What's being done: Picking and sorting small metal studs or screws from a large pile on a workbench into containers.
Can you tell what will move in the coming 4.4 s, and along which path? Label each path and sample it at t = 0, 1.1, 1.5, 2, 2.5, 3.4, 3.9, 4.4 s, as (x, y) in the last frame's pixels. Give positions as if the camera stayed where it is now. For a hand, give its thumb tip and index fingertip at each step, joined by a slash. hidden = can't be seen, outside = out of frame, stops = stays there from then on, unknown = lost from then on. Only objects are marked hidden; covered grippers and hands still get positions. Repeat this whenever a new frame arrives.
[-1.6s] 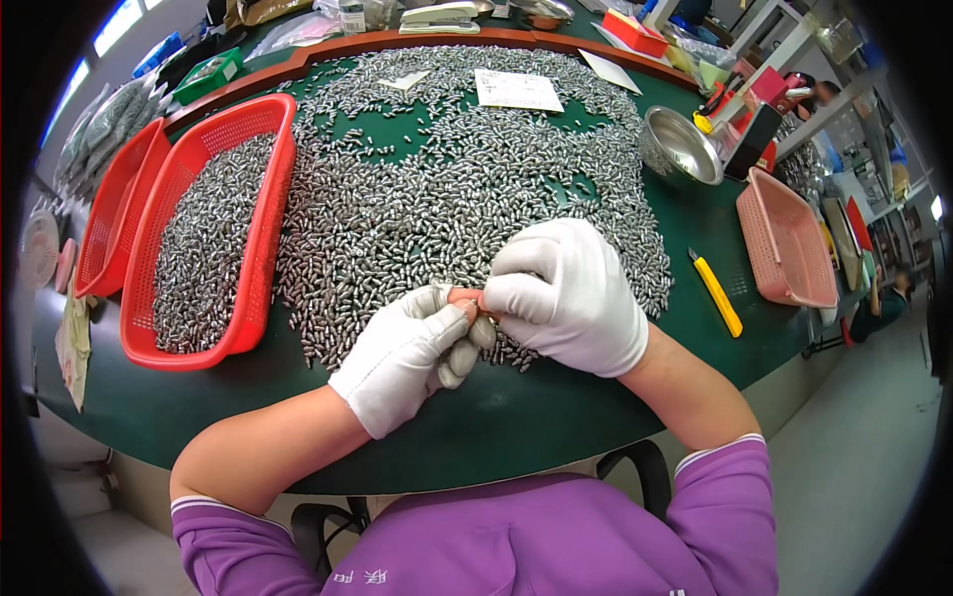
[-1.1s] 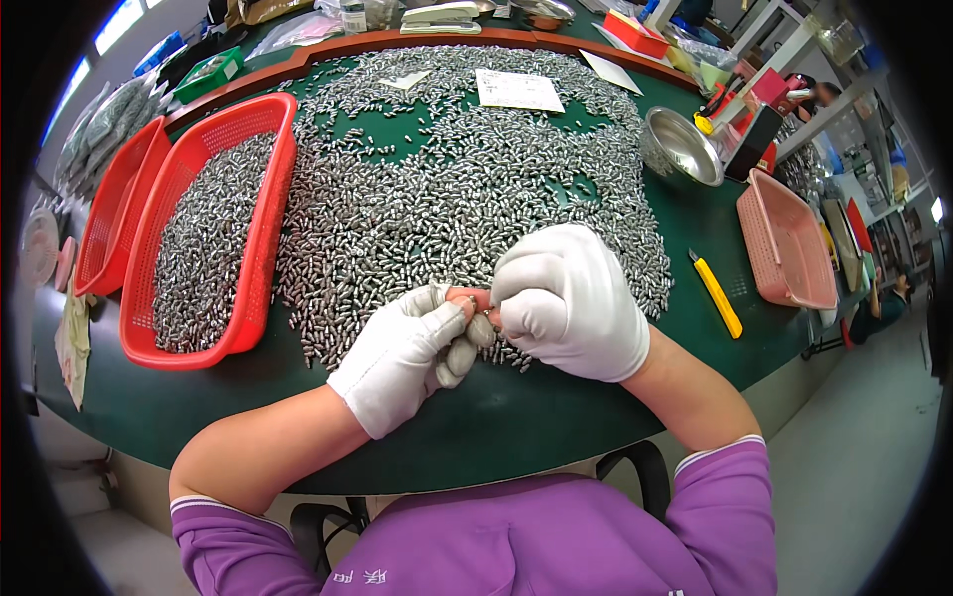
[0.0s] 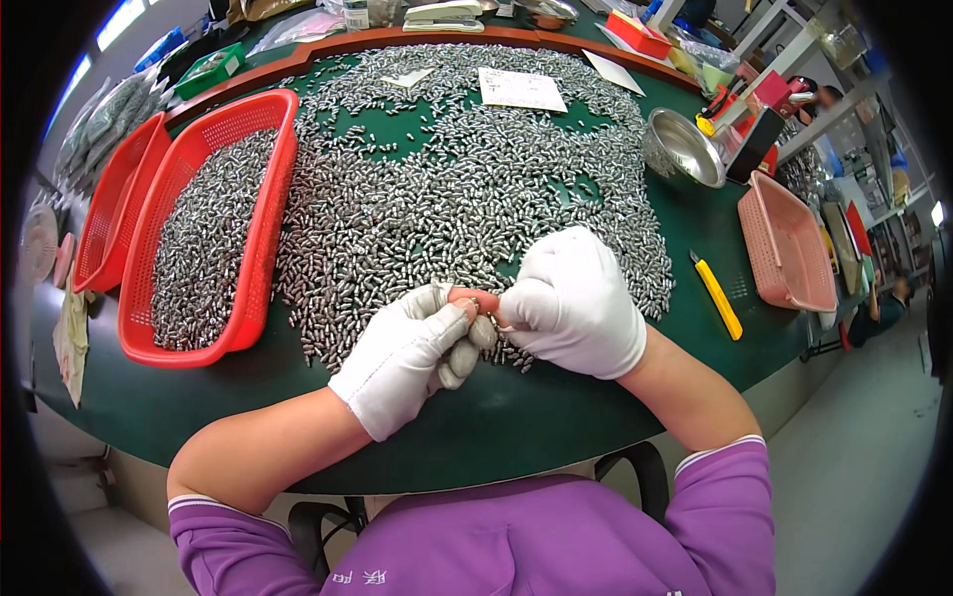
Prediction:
left hand: (468, 297)/(487, 308) (469, 304)/(488, 309) (470, 306)/(488, 303) (474, 311)/(483, 313) (458, 289)/(479, 296) (489, 318)/(482, 314) (470, 296)/(482, 308) (481, 309)/(486, 302)
right hand: (507, 312)/(521, 314) (529, 253)/(536, 246) (611, 172)/(624, 149) (570, 218)/(589, 204) (536, 282)/(532, 272) (492, 319)/(491, 299) (525, 285)/(528, 269) (512, 281)/(519, 268)

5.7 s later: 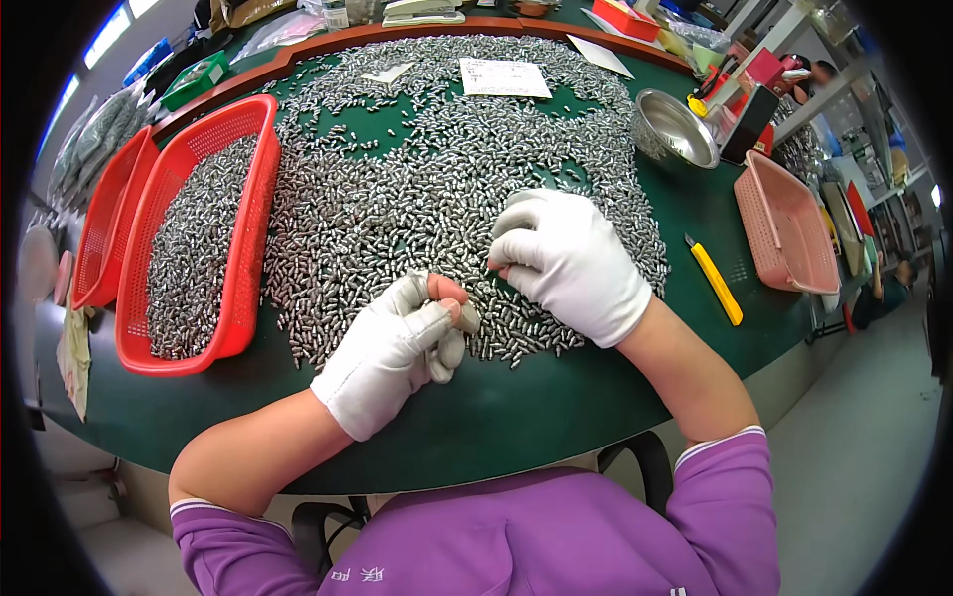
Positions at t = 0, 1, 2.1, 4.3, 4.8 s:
right hand: (508, 268)/(507, 257) (479, 312)/(472, 287) (544, 236)/(544, 223) (480, 293)/(484, 280) (497, 259)/(495, 247)

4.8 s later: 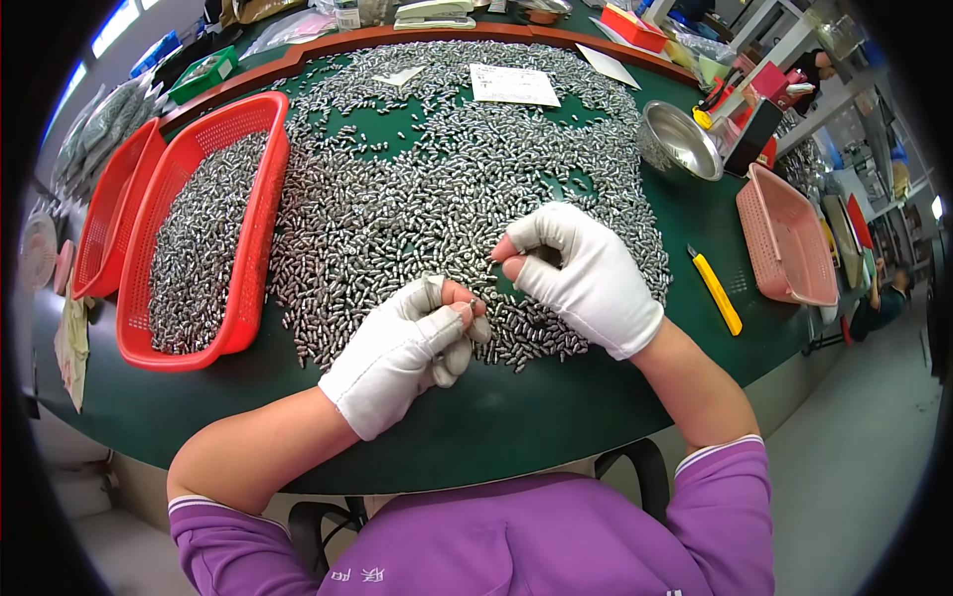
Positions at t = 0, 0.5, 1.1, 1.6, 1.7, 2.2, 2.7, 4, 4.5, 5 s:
left hand: (471, 305)/(471, 306) (464, 313)/(470, 302) (476, 315)/(474, 308) (473, 307)/(473, 310) (469, 304)/(474, 310) (458, 304)/(475, 301) (459, 309)/(470, 299) (458, 297)/(469, 304) (458, 300)/(465, 300) (451, 295)/(457, 303)
right hand: (505, 265)/(503, 253) (519, 263)/(522, 255) (486, 310)/(489, 290) (509, 265)/(504, 251) (514, 258)/(508, 245) (507, 277)/(506, 268) (501, 282)/(500, 270) (513, 255)/(513, 249) (500, 275)/(507, 266) (496, 280)/(502, 271)

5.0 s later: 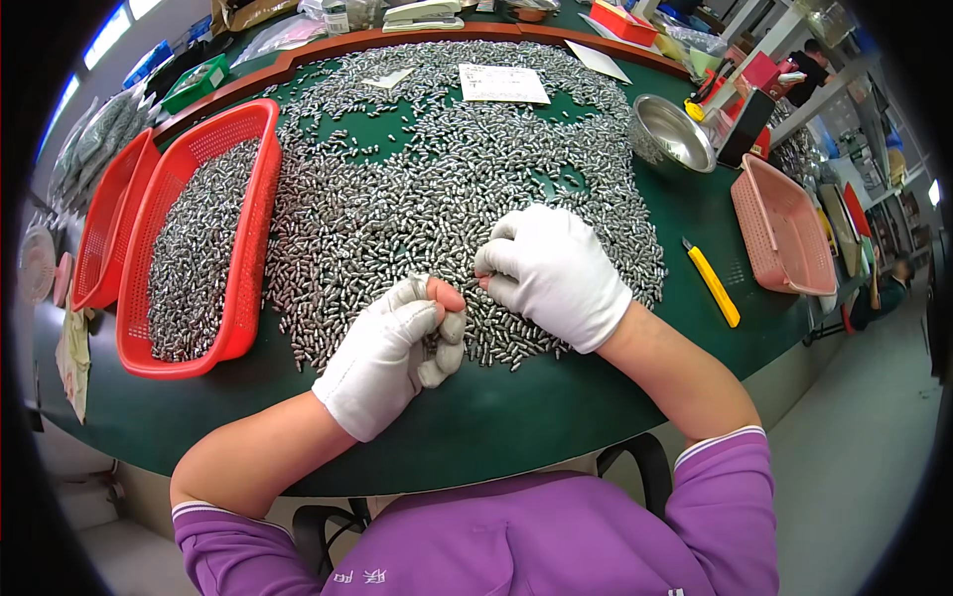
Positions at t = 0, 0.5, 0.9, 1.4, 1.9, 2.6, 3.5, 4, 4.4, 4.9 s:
right hand: (490, 279)/(496, 270) (475, 311)/(482, 293) (497, 269)/(495, 254) (495, 268)/(498, 257) (488, 270)/(493, 262) (510, 246)/(507, 235) (508, 258)/(510, 252) (476, 305)/(476, 292) (525, 244)/(521, 235) (519, 278)/(525, 273)

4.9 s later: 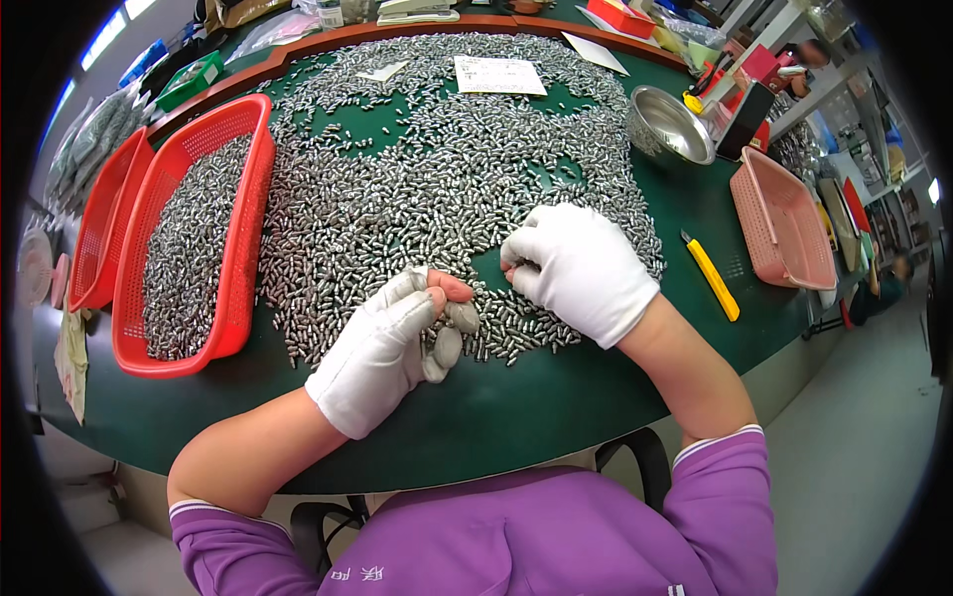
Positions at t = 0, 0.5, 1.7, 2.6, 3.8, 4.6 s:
left hand: (441, 289)/(458, 292) (460, 302)/(462, 303) (444, 290)/(459, 295) (451, 297)/(463, 300) (460, 304)/(461, 288) (453, 295)/(462, 299)
right hand: (513, 271)/(520, 265) (476, 304)/(472, 284) (493, 275)/(499, 266) (500, 264)/(496, 252) (482, 288)/(482, 280) (509, 238)/(503, 226)

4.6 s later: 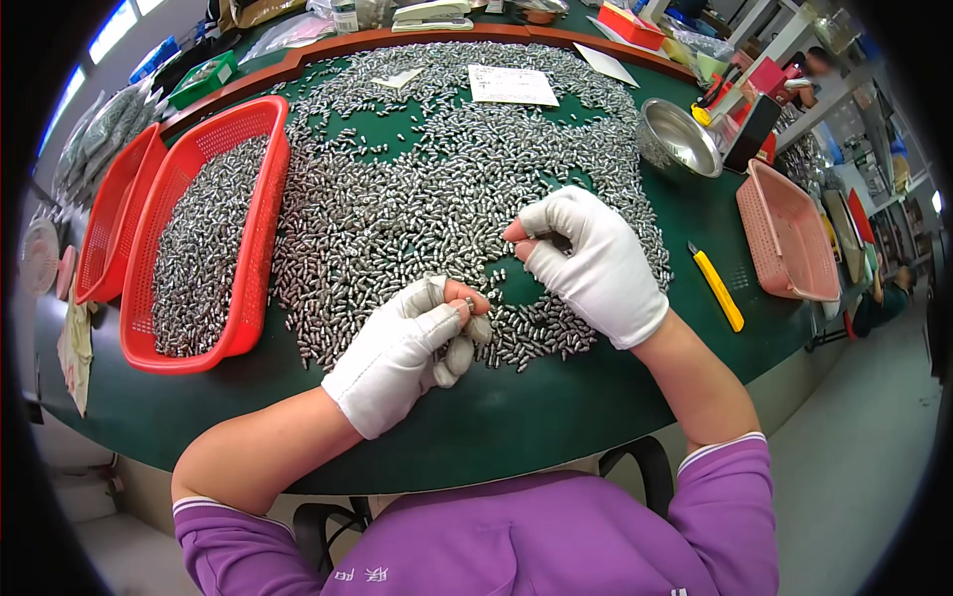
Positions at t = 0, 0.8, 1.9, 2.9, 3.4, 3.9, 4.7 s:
right hand: (523, 247)/(518, 235) (493, 303)/(495, 291) (507, 282)/(507, 271) (496, 291)/(491, 276) (544, 268)/(545, 260) (519, 269)/(526, 263) (482, 315)/(479, 298)

